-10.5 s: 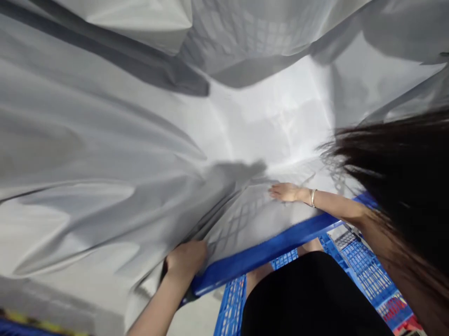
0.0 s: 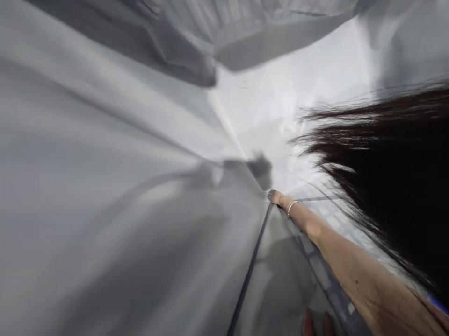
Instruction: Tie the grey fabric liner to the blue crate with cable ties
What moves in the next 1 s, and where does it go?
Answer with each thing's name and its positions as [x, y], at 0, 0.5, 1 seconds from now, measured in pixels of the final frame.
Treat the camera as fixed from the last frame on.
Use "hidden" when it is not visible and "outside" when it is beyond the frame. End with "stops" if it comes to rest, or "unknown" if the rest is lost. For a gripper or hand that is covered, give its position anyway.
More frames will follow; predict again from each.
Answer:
grey fabric liner: hidden [260, 123] [269, 131]

